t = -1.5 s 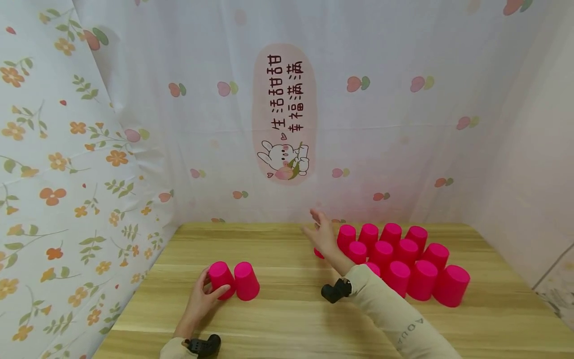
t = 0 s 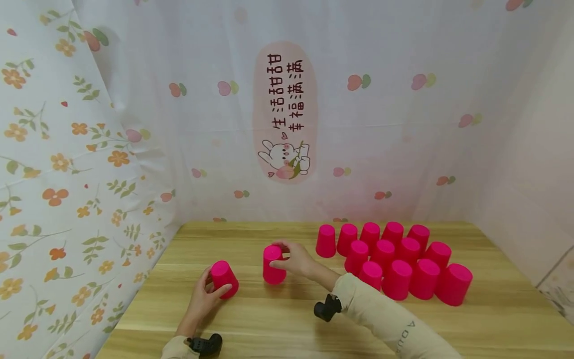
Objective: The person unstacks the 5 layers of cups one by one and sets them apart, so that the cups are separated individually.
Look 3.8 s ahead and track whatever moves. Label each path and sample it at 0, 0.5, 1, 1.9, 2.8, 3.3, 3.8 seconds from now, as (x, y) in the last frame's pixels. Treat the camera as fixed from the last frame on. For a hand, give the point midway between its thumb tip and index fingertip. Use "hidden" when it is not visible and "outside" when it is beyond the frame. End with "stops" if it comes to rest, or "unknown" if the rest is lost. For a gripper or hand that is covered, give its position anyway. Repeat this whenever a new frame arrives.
pink plastic cup: (274, 264) (321, 258) (331, 258) (332, 260) (332, 259) (332, 257) (331, 254)
pink plastic cup: (224, 279) (223, 279) (224, 279) (224, 279) (279, 273) (331, 291) (340, 281)
left hand: (225, 275) (226, 276) (225, 276) (225, 275) (283, 269) (340, 285) (347, 275)
right hand: (274, 255) (322, 248) (333, 250) stops

